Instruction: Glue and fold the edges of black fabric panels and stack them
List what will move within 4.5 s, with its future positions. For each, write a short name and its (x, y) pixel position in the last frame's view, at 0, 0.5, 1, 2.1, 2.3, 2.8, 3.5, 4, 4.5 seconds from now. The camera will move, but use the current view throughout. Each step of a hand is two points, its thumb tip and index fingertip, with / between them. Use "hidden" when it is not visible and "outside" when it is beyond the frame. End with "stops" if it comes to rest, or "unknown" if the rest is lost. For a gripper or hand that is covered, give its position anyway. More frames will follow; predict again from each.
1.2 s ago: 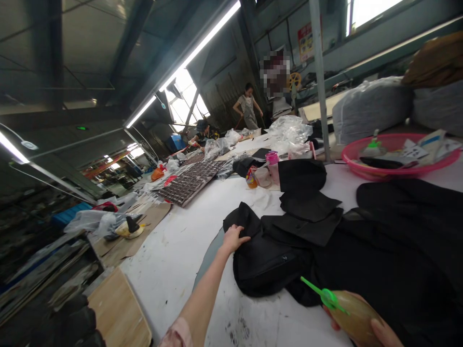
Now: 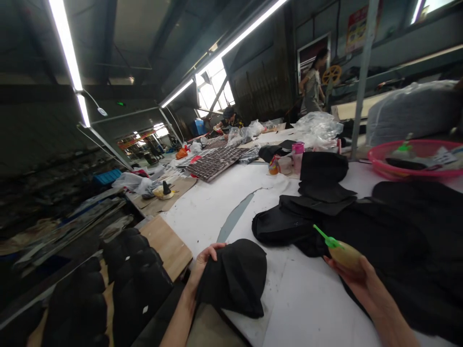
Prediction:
glue bottle with green nozzle: (345, 257) (343, 256) (343, 257) (344, 259) (349, 258) (334, 264) (307, 272) (275, 268) (273, 257)
black fabric panel with white sticker: (235, 276) (254, 283) (253, 280) (259, 309) (259, 311) (246, 288) (219, 276) (233, 285) (233, 285)
left hand: (221, 260)/(215, 263) (235, 273)/(234, 262) (262, 296)/(252, 276) (237, 294)/(239, 297) (219, 257)/(222, 256) (242, 270)/(243, 262) (222, 239)/(222, 245) (242, 251)/(238, 250) (244, 259)/(244, 249)
right hand: (356, 251)/(340, 248) (355, 251)/(341, 248) (354, 252)/(339, 248) (360, 255)/(342, 253) (361, 255)/(343, 251) (346, 258)/(332, 255) (318, 265)/(300, 259) (277, 261)/(276, 259) (273, 253)/(277, 250)

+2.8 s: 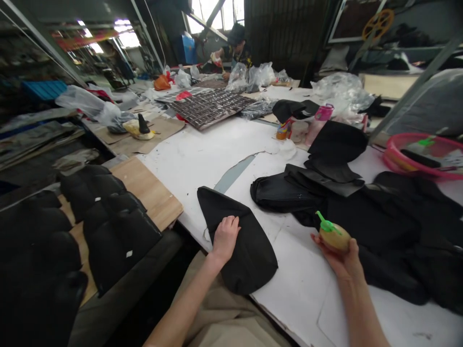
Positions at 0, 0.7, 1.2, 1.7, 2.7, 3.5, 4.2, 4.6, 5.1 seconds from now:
glue bottle with green nozzle: (334, 237) (316, 243) (279, 234) (276, 222) (272, 217) (275, 225) (276, 228) (276, 224) (277, 237)
black fabric panel with white sticker: (240, 242) (224, 236) (226, 238) stops
left hand: (238, 227)/(239, 220) (230, 200)/(228, 205) (240, 210)/(235, 208) (241, 218)/(241, 209) stops
right hand: (353, 236)/(331, 228) (335, 241)/(308, 230) (285, 229)/(279, 225) (278, 219)/(280, 216) (270, 214)/(277, 213) (273, 222)/(278, 221) (273, 230)/(280, 222) (272, 227)/(280, 218) (273, 238)/(281, 228)

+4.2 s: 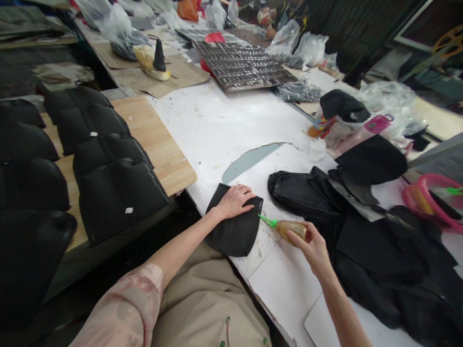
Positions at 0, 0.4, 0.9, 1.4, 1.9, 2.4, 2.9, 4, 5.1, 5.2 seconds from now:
glue bottle with green nozzle: (290, 230) (290, 226) (289, 239) (289, 250) (288, 255) (285, 267) (283, 271) (304, 279) (288, 273) (288, 274)
left hand: (253, 206)/(255, 198) (253, 206)/(255, 198) (253, 206)/(254, 198) (253, 206)/(254, 198) (243, 252)/(249, 239) (241, 252)/(245, 241) (241, 253)/(245, 241) (250, 242)/(250, 233) (257, 233)/(253, 226) (257, 233)/(253, 226)
right hand: (288, 232)/(294, 224) (287, 228)/(295, 221) (286, 240)/(294, 231) (287, 252)/(293, 243) (285, 257)/(292, 247) (284, 270)/(291, 259) (281, 276)/(287, 262) (318, 276)/(301, 264) (282, 277)/(299, 265) (281, 278)/(298, 266)

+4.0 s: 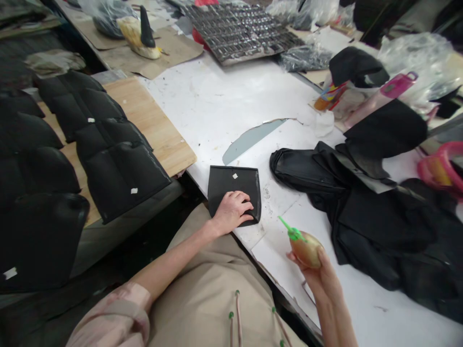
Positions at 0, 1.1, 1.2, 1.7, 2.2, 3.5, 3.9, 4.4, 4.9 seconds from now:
glue bottle with green nozzle: (305, 248) (289, 243) (288, 243) (288, 243) (286, 246) (288, 246) (283, 249) (281, 250) (275, 252)
left hand: (253, 217)/(252, 209) (259, 210)/(255, 203) (259, 209)/(255, 203) (259, 209)/(256, 202) (260, 209)/(256, 202) (251, 217)/(251, 203) (249, 215)/(250, 203) (249, 212)/(252, 201) (246, 212)/(251, 202)
right hand: (318, 244)/(303, 235) (283, 247)/(300, 236) (283, 247)/(299, 236) (282, 246)/(299, 236) (280, 249)/(295, 238) (280, 250)/(296, 238) (277, 254)/(292, 242) (276, 254)/(290, 243) (268, 257)/(282, 245)

